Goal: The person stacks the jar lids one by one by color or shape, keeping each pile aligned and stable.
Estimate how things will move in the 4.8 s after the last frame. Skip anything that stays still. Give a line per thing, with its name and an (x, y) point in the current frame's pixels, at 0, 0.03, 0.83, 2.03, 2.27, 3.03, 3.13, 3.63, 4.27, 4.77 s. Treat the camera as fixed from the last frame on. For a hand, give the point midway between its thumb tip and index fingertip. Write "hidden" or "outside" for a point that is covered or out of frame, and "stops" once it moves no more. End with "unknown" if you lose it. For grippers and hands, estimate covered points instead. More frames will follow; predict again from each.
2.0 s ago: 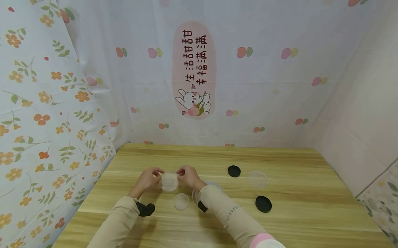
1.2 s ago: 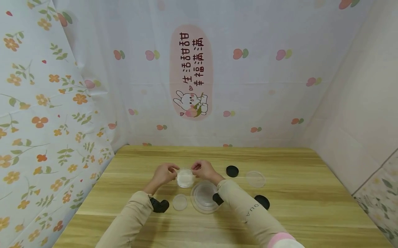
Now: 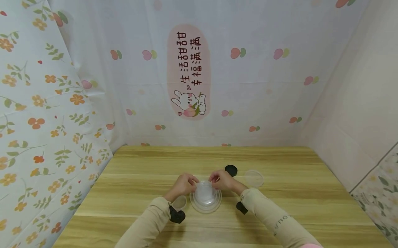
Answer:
left hand: (198, 187) (198, 187) (199, 188) (201, 185) (204, 179) (237, 174) (240, 174) (249, 179) (251, 181) (248, 180)
right hand: (213, 185) (214, 185) (215, 186) (215, 185) (222, 179) (253, 171) (254, 172) (262, 173) (262, 175) (260, 177)

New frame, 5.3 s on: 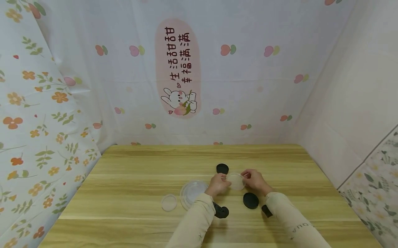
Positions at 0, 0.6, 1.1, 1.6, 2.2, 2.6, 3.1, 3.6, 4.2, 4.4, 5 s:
medium clear plastic lid: (235, 182) (234, 183) (233, 178) (227, 174) (217, 173) (209, 179) (199, 187) (194, 193) stops
right hand: (245, 179) (244, 179) (243, 172) (238, 169) (228, 168) (221, 173) (211, 180) (207, 185) stops

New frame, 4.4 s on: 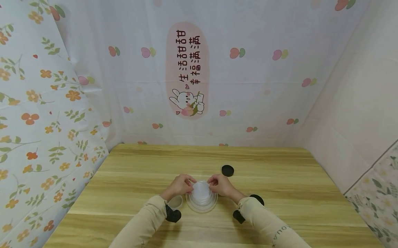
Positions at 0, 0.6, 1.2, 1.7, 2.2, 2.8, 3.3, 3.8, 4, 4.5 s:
small clear plastic lid: (176, 202) (176, 202) (176, 202) (176, 202) (176, 202) (174, 200) (169, 197) (167, 196) (168, 195) (177, 184)
left hand: (197, 188) (196, 187) (189, 183) (175, 183) (171, 191) (170, 195) (165, 195) (164, 194) (164, 192) (173, 181)
right hand: (211, 187) (211, 186) (212, 182) (196, 178) (180, 184) (177, 190) (174, 191) (173, 191) (174, 188) (183, 178)

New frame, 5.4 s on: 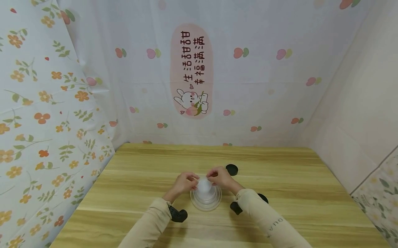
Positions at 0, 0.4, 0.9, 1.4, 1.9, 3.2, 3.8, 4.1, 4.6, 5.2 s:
small black lid: (232, 169) (232, 169) (232, 169) (232, 169) (232, 169) (232, 169) (232, 169) (231, 170) (232, 171) (237, 178)
left hand: (201, 182) (202, 185) (203, 186) (203, 186) (203, 185) (231, 169) (230, 170) (231, 171) (234, 173) (238, 182)
right hand: (209, 179) (212, 182) (212, 183) (212, 183) (213, 183) (242, 175) (243, 172) (241, 170) (239, 170) (245, 177)

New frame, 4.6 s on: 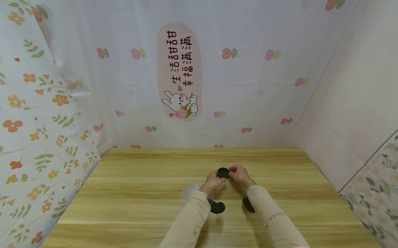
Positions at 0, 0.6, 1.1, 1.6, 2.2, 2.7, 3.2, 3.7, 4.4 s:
small black lid: (223, 173) (228, 181) (231, 185) (231, 185) (232, 185) (238, 184) (247, 192) (250, 198) (252, 202)
left hand: (226, 176) (229, 184) (228, 186) (228, 186) (230, 184) (236, 183) (244, 190) (248, 195) (250, 199)
right hand: (230, 172) (236, 179) (239, 183) (239, 184) (240, 182) (244, 181) (253, 188) (257, 194) (259, 199)

